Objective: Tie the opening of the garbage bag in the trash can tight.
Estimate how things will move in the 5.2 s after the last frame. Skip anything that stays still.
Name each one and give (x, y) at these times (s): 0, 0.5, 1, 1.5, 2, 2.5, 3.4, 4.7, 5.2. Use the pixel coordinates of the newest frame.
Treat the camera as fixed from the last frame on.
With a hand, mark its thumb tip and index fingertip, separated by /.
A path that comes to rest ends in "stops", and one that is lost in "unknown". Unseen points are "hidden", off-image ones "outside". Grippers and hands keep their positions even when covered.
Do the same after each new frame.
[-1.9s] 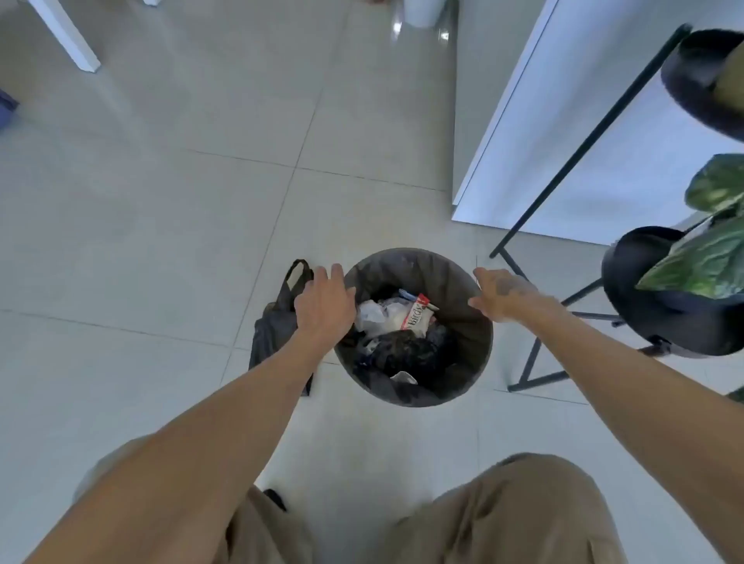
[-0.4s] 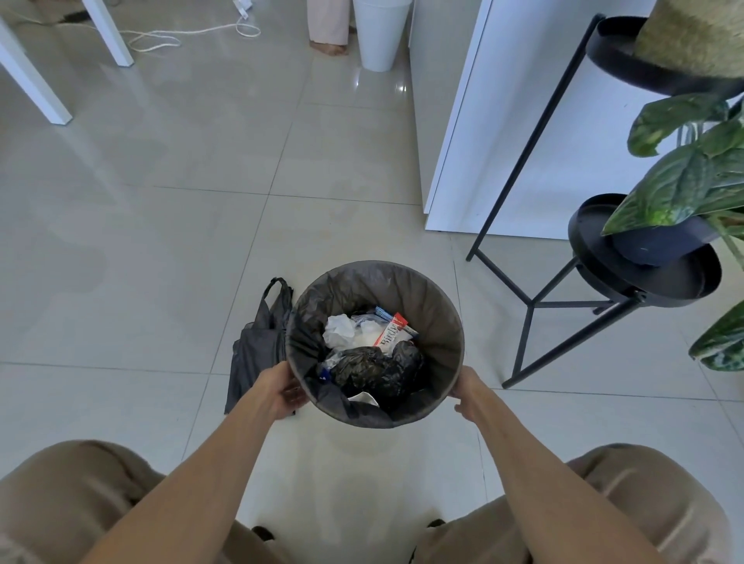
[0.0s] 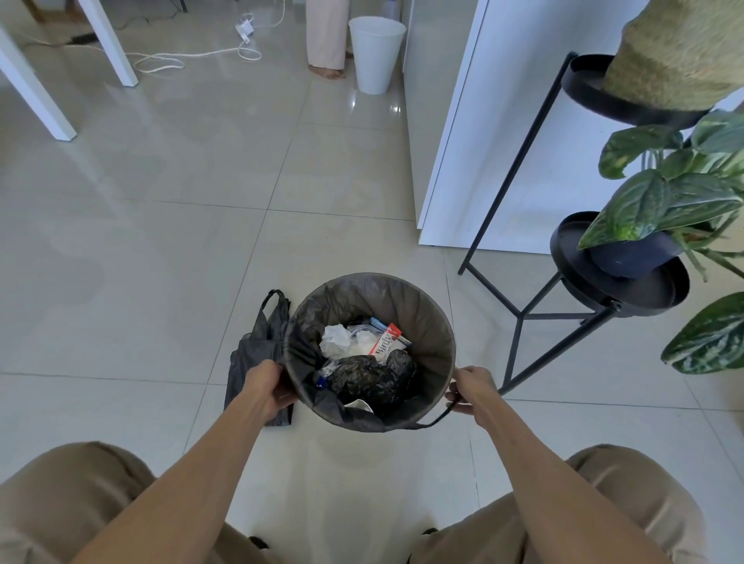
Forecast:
filled black garbage bag: (370, 352) (372, 359) (372, 368) (353, 372) (355, 374) (356, 384) (361, 381) (365, 375) (365, 383)
left hand: (281, 377)/(295, 371) (311, 344)/(301, 349) (284, 352)/(285, 364) (264, 333)/(270, 336) (280, 310)/(287, 321) (306, 293)/(311, 289) (355, 276)/(369, 241) (362, 310)/(375, 311) (365, 327)/(367, 323)
right hand: (448, 369)/(447, 380) (449, 334)/(457, 352) (441, 361)/(442, 339) (428, 340)/(430, 294) (432, 335)/(426, 329) (427, 328)/(415, 299) (410, 271)/(410, 249) (384, 320)/(383, 341) (381, 322)/(378, 343)

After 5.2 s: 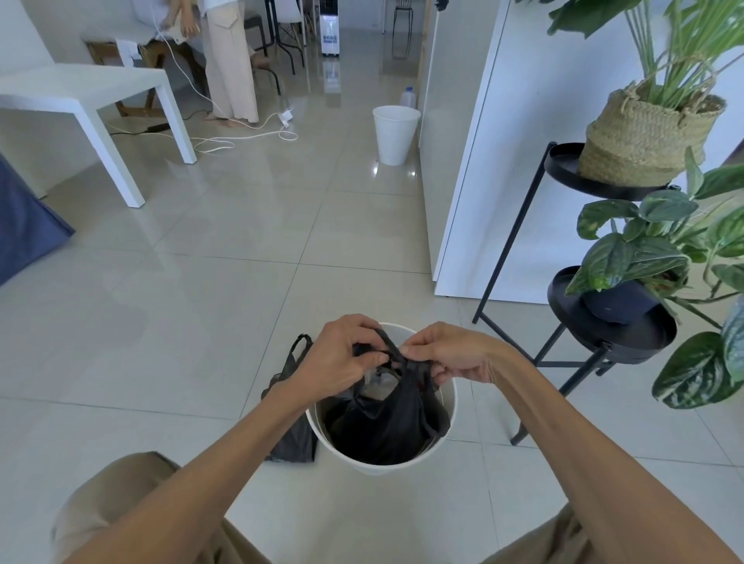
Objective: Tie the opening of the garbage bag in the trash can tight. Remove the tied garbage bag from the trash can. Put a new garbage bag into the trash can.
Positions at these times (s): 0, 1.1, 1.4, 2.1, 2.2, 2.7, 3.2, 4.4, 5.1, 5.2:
white plastic trash can: (381, 400) (381, 400) (381, 400) (381, 400) (381, 400) (381, 400) (381, 400) (378, 395) (376, 417) (377, 420)
filled black garbage bag: (385, 407) (373, 373) (375, 390) (519, 461) (531, 488) (499, 486) (510, 493) (492, 477) stops
new empty black garbage bag: (291, 413) (291, 413) (291, 413) (291, 413) (291, 413) (291, 413) (291, 413) (288, 406) (261, 337) (256, 314)
left hand: (385, 358)/(387, 355) (281, 335)/(277, 328) (281, 333)/(282, 337) (493, 436)/(492, 387) (508, 458)/(498, 423) (485, 485)/(496, 462) (494, 489)/(491, 474) (289, 438)/(264, 439) (255, 373)/(256, 364) (252, 352)/(251, 341)
right hand: (398, 354)/(396, 372) (483, 311)/(486, 328) (486, 328)/(485, 338) (590, 414)/(603, 415) (599, 438)/(603, 438) (563, 481)/(554, 472) (549, 462)/(542, 445) (446, 383)/(442, 349) (448, 411)/(439, 370) (440, 410)/(438, 371)

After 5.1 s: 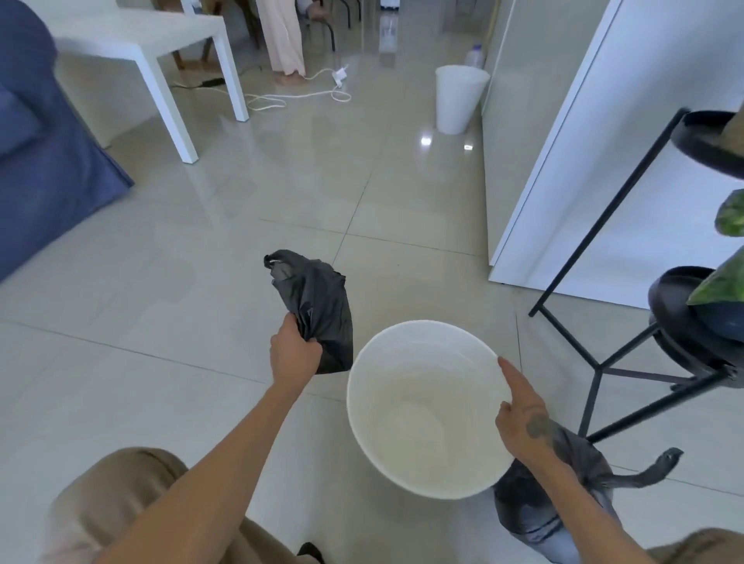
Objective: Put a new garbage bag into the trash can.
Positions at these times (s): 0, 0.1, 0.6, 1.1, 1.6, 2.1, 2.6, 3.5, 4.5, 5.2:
white plastic trash can: (431, 409) (434, 413) (455, 435) stops
new empty black garbage bag: (315, 309) (315, 284) (424, 327) (415, 351) (385, 354) (418, 384) (462, 372) (439, 385) (446, 377) (457, 422)
left hand: (304, 345)/(306, 335) (305, 324)/(304, 312) (430, 392)/(411, 360) (404, 323)/(404, 322) (364, 299)/(365, 297) (411, 348)/(415, 344) (432, 322)/(410, 297) (322, 360)/(347, 341) (381, 353)/(374, 357) (442, 498)/(412, 472)
right hand: (509, 412)/(502, 366) (500, 410)/(501, 367) (446, 325)/(454, 305) (451, 341)/(463, 309) (462, 411)/(460, 363) (451, 352)/(475, 297) (458, 340)/(466, 321) (550, 351)/(528, 328) (515, 318)/(538, 300) (486, 388)/(485, 364)

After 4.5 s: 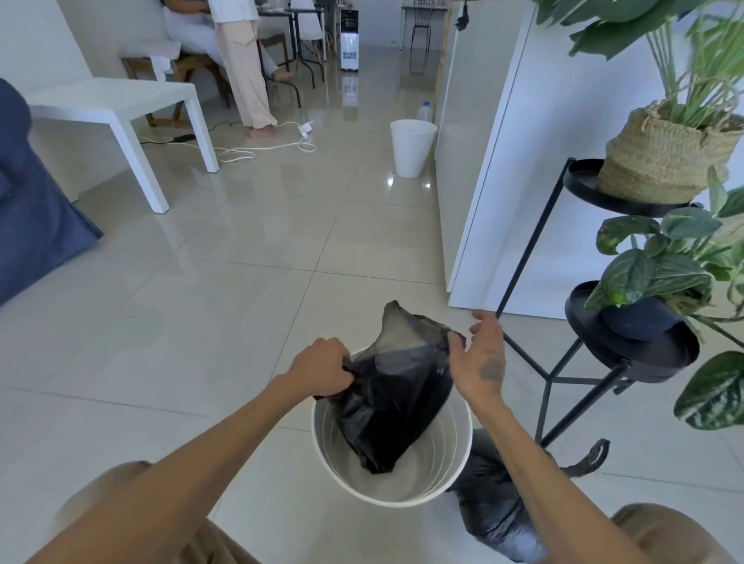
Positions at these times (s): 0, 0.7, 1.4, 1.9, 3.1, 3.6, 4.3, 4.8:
new empty black garbage bag: (393, 390) (404, 427) (393, 416) (399, 409) (395, 406) (391, 427) (390, 418) (401, 414)
left hand: (341, 376)/(334, 380) (392, 496)/(369, 479) (391, 414)/(401, 397) (329, 407)/(353, 391) (369, 400)/(381, 359) (371, 406)/(365, 366) (317, 383)/(326, 389) (324, 413)/(344, 368)
right hand: (452, 336)/(471, 319) (436, 401)/(433, 379) (396, 407)/(413, 386) (462, 390)/(466, 382) (500, 390)/(469, 378) (395, 395)/(417, 393) (426, 465)/(424, 450) (479, 420)/(482, 414)

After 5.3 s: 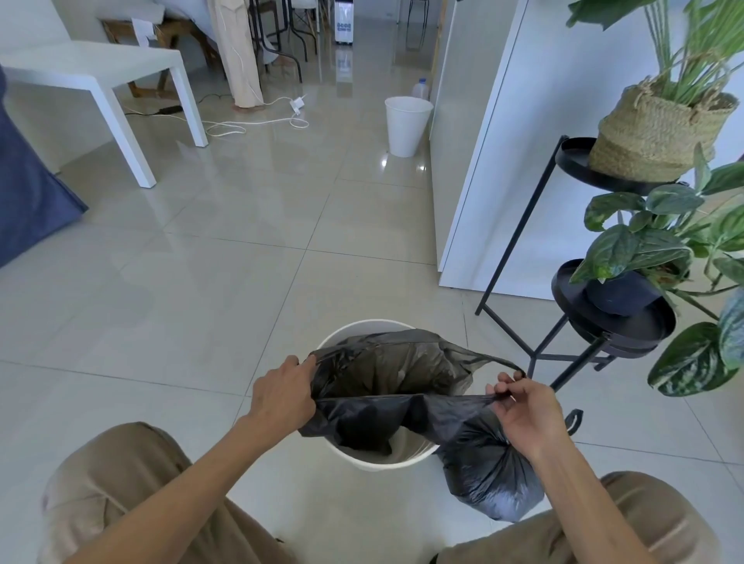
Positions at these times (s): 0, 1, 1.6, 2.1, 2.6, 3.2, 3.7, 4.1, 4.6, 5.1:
new empty black garbage bag: (386, 390) (381, 383) (380, 360) (376, 370) (380, 377) (382, 392) (377, 391) (380, 393) (378, 380) (379, 379)
left hand: (307, 391)/(312, 358) (327, 383)/(337, 332) (316, 347)/(324, 310) (296, 382)/(307, 372) (294, 425)/(318, 413) (340, 462)/(326, 441) (345, 491)/(338, 447) (302, 361)/(330, 370) (286, 359)/(324, 362) (272, 369)/(305, 370)
right hand: (503, 391)/(512, 376) (433, 361)/(435, 313) (423, 351)/(416, 316) (440, 365)/(446, 347) (446, 433)/(429, 413) (426, 459)/(447, 465) (452, 477)/(423, 456) (456, 383)/(463, 377) (459, 375)/(434, 380) (416, 360)/(416, 350)

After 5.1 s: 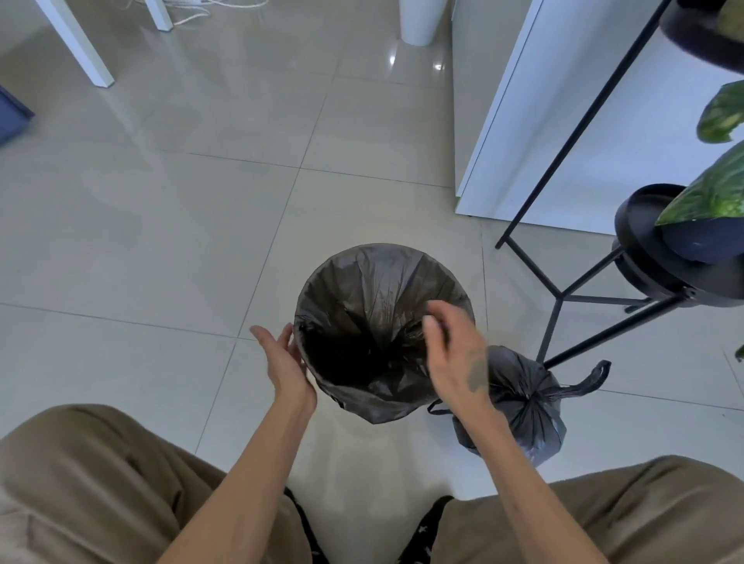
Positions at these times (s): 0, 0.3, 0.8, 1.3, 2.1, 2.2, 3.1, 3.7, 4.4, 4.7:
white plastic trash can: (384, 334) (384, 334) (384, 334) (384, 334) (384, 334) (384, 334) (384, 334) (402, 305) (468, 235) (466, 232)
new empty black garbage bag: (384, 333) (392, 327) (397, 327) (389, 327) (391, 329) (391, 327) (390, 327) (402, 303) (472, 224) (469, 223)
left hand: (253, 326)/(296, 322) (272, 327)/(319, 327) (335, 286)/(331, 270) (426, 353)/(419, 340) (370, 363)/(379, 310) (360, 363)/(373, 304) (347, 329)/(321, 294) (354, 321)/(335, 297) (427, 224)/(417, 212) (437, 207)/(407, 208)
right hand: (431, 318)/(431, 304) (350, 380)/(360, 388) (390, 373)/(409, 359) (407, 298)/(380, 296) (395, 366)/(394, 320) (404, 383)/(396, 319) (466, 330)/(498, 311) (465, 340)/(474, 313) (524, 263)/(520, 257) (523, 242)/(530, 258)

